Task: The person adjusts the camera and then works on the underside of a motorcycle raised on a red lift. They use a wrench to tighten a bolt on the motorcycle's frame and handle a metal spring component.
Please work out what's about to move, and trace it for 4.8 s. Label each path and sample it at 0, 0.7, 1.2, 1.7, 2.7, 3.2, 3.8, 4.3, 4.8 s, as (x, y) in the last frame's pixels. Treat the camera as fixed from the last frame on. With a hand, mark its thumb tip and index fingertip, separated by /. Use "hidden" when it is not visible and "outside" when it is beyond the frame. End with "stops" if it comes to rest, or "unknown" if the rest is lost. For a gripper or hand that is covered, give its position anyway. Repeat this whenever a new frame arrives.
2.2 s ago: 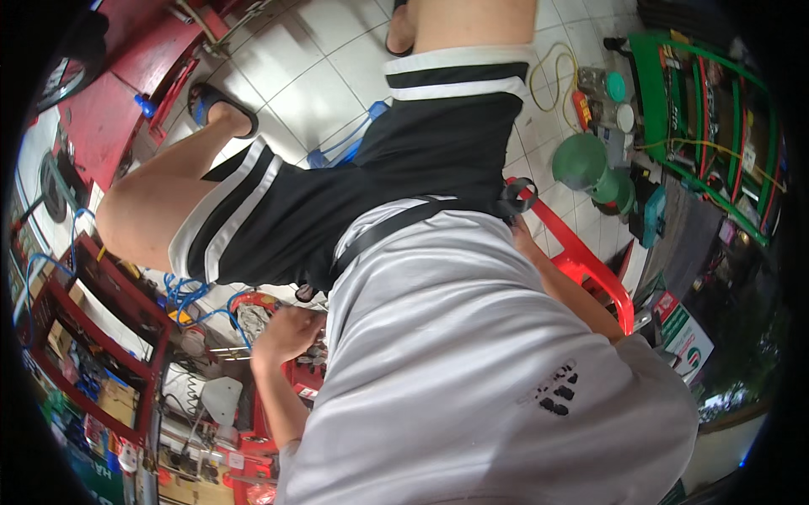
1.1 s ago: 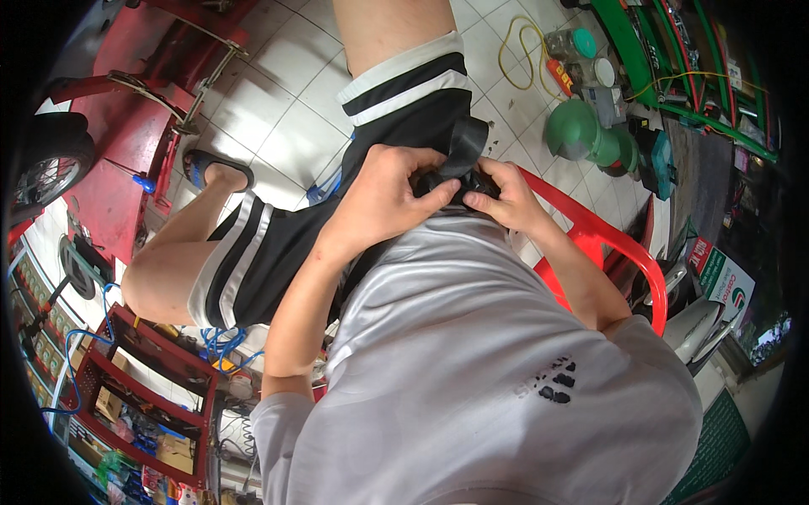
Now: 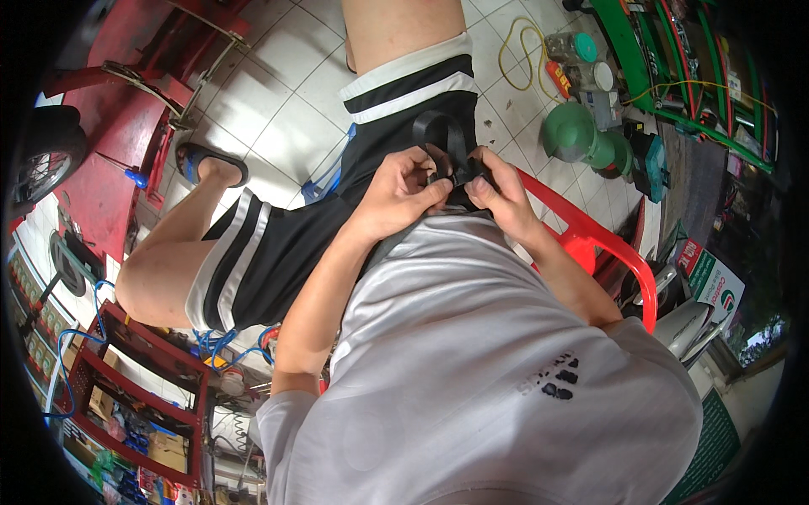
left hand: (453, 188)/(451, 173) (469, 182)/(462, 197) (406, 217)/(396, 227) (431, 200)/(429, 188) (527, 120)/(534, 129) (495, 110)/(511, 136) (494, 135)/(505, 146) (496, 178)/(481, 149) (459, 208)/(451, 177)
right hand: (469, 181)/(464, 170) (471, 174)/(469, 161) (470, 160)/(460, 157) (506, 151)/(482, 149) (561, 183)/(543, 192) (557, 141)/(551, 173) (557, 126)/(548, 147) (561, 125)/(547, 138) (550, 122)/(536, 150)

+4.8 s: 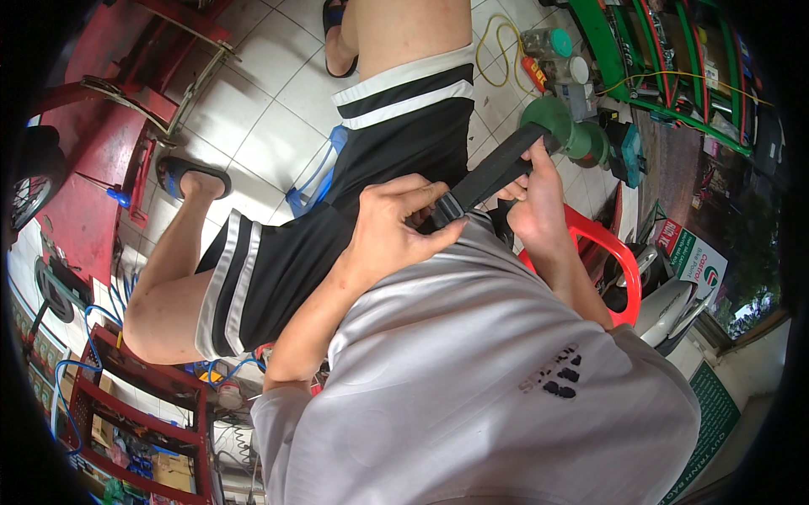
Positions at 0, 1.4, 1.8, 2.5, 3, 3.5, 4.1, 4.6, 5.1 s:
left hand: (455, 216)/(446, 186) (500, 183)/(499, 182) (456, 203)/(442, 214) (432, 192)/(427, 208) (407, 163)/(427, 177) (410, 196)/(401, 224) (403, 186)/(404, 193) (450, 218)/(430, 186) (381, 269)/(360, 249)
right hand: (538, 129)/(525, 156) (546, 126)/(514, 165) (532, 129)/(523, 173) (491, 144)/(491, 178) (486, 140)/(475, 167) (463, 157)/(459, 179) (448, 179)/(449, 184) (447, 162)/(448, 172) (447, 171)/(446, 165)

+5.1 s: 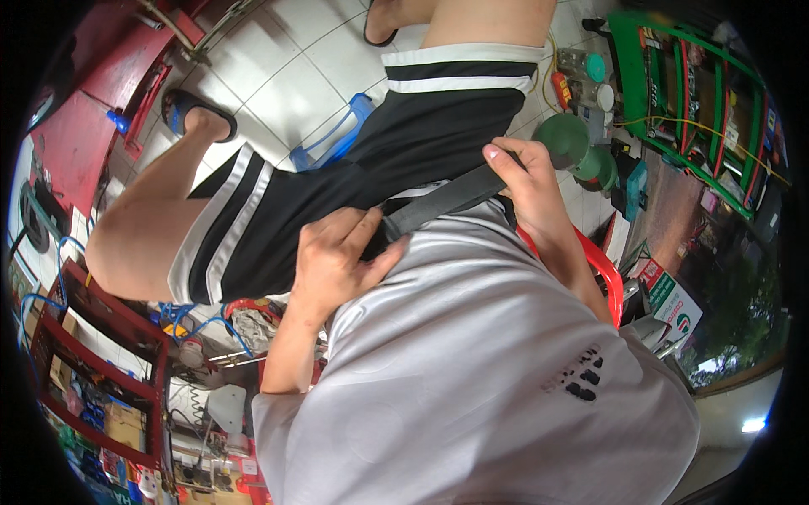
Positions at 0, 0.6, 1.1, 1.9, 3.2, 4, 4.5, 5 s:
left hand: (396, 240)/(379, 214) (350, 289)/(339, 269) (452, 182)/(467, 180) (495, 180)/(482, 193) (398, 214)/(382, 205) (349, 322)/(333, 306) (341, 310)/(327, 297) (338, 286)/(326, 271)
right hand: (483, 154)/(481, 149) (471, 136)/(476, 157) (492, 138)/(495, 161) (504, 140)/(498, 167) (454, 190)/(467, 197) (423, 171)/(434, 193) (466, 167)/(475, 181) (489, 207)/(490, 194)

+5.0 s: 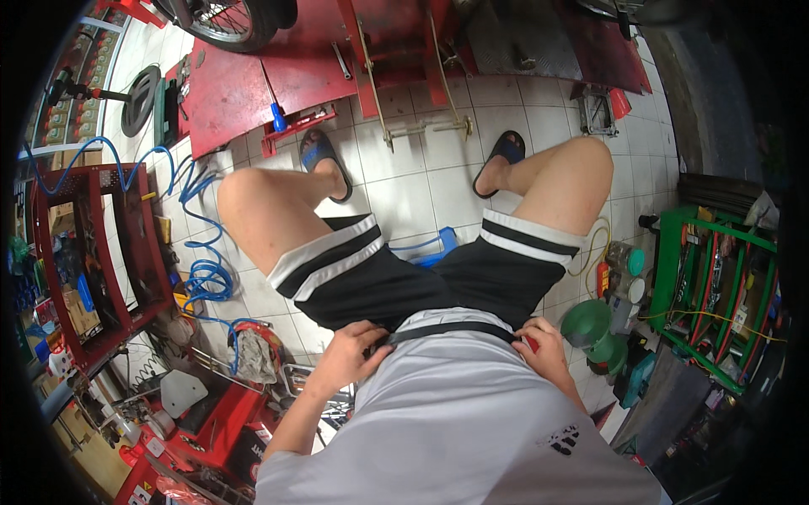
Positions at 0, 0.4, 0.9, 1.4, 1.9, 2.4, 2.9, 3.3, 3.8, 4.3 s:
metal spring-like threaded rod with end plate: hidden hidden hidden hidden (477, 58) outside outside outside outside outside
left hand: (387, 349)/(384, 335) (383, 164)/(378, 152) (339, 58)/(331, 54) (338, 62)/(329, 55) (370, 43)/(364, 42) (443, 7)/outside outside outside outside outside
right hand: (516, 344)/(520, 335) (510, 128)/(507, 123) (486, 47)/(490, 48) (451, 78)/(456, 59) (493, 55)/(482, 47) outside outside outside outside outside

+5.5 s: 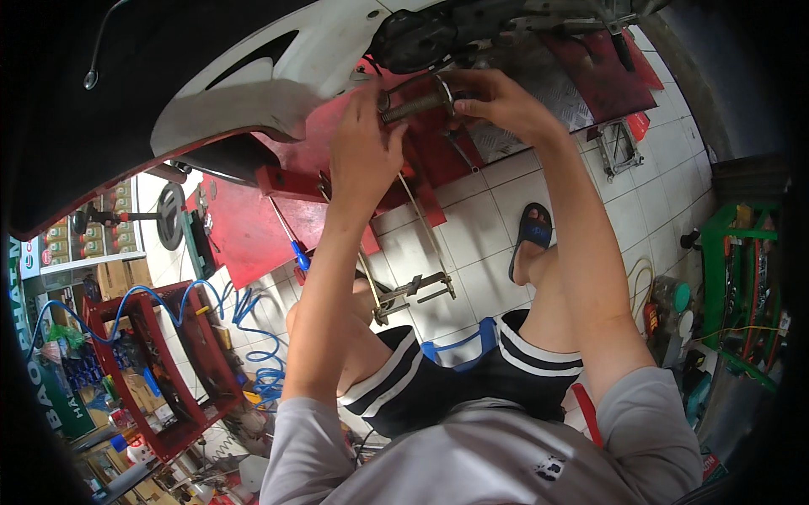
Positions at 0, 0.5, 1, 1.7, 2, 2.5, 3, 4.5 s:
left hand: (399, 123)/(386, 93) (389, 137)/(369, 104) (387, 135)/(369, 104) (395, 125)/(382, 99) (393, 126)/(381, 102) (405, 121)/(395, 105) (402, 121)/(391, 103) (388, 142)/(367, 101)
right hand: (456, 109)/(438, 81) (455, 109)/(437, 79) (442, 96)/(428, 76) (431, 81)/(430, 84) (440, 114)/(425, 70) (441, 87)/(433, 95) (428, 96)/(426, 94) (456, 64)/(444, 78)

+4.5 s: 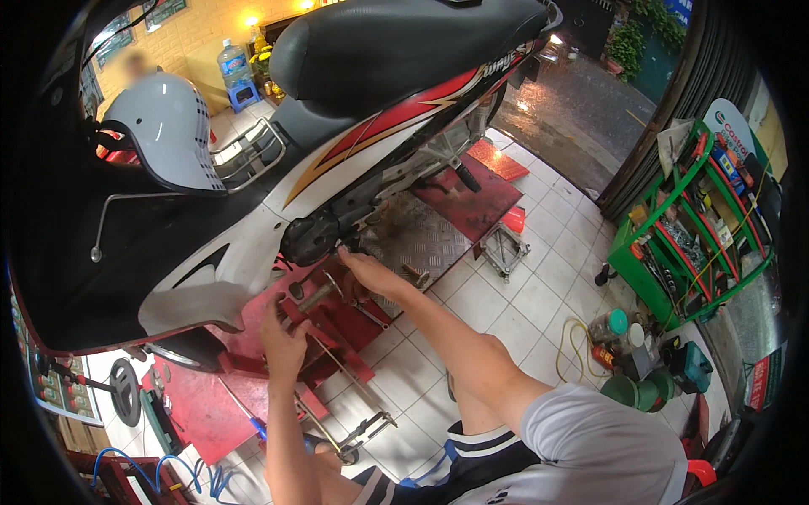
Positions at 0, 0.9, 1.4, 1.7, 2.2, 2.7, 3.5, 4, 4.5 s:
metal spring-like threaded rod with end plate: (320, 294) (321, 288) (322, 287) (322, 286) (321, 287) (321, 286) (312, 283) (343, 270) (329, 275)
left hand: (307, 324)/(285, 296) (309, 316)/(283, 292) (310, 314)/(284, 293) (312, 313)/(284, 290) (310, 313)/(283, 291) (308, 311)/(283, 289) (286, 376)/(254, 332) (394, 456)/(375, 397) (286, 332)/(254, 302)
right hand: (340, 253)/(335, 264) (349, 235)/(335, 250) (347, 242)/(348, 278) (350, 244)/(353, 280) (350, 240)/(348, 273) (350, 241)/(345, 273) (341, 251)/(345, 275) (342, 238)/(335, 260) (344, 246)/(345, 272)

